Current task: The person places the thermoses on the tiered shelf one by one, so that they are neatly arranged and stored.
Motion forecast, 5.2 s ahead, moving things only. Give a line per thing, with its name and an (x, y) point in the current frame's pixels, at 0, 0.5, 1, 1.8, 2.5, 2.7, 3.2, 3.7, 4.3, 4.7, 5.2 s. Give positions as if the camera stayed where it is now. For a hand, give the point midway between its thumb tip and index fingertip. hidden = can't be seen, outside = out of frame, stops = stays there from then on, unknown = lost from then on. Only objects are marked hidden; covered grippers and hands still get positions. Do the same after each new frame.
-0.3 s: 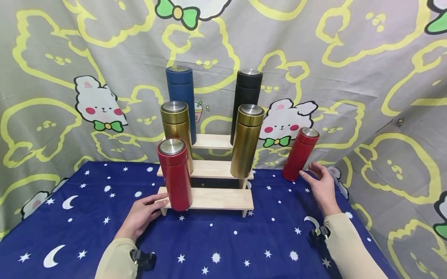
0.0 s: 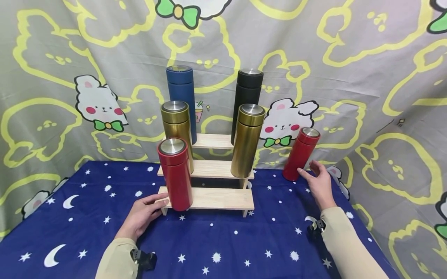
red thermos with silver lid: (301, 154) (301, 154) (301, 154) (300, 154) (301, 154) (300, 155) (300, 157) (299, 162) (294, 165) (292, 168) (292, 171)
right hand: (309, 164) (308, 161) (307, 161) (307, 157) (304, 155) (303, 156) (304, 158) (302, 162) (298, 166) (297, 168) (295, 171)

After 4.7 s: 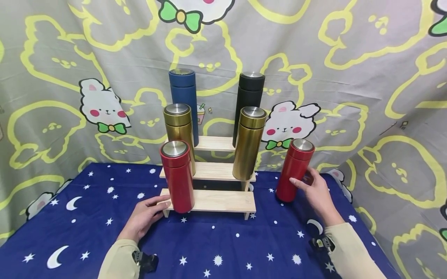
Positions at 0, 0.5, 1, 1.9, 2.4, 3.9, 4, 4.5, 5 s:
red thermos with silver lid: (294, 170) (293, 173) (292, 173) (288, 175) (285, 176) (256, 177) (254, 177) (250, 177) hidden
right hand: (299, 171) (297, 173) (296, 175) (290, 177) (287, 177) (258, 181) (257, 182) (253, 181) unknown

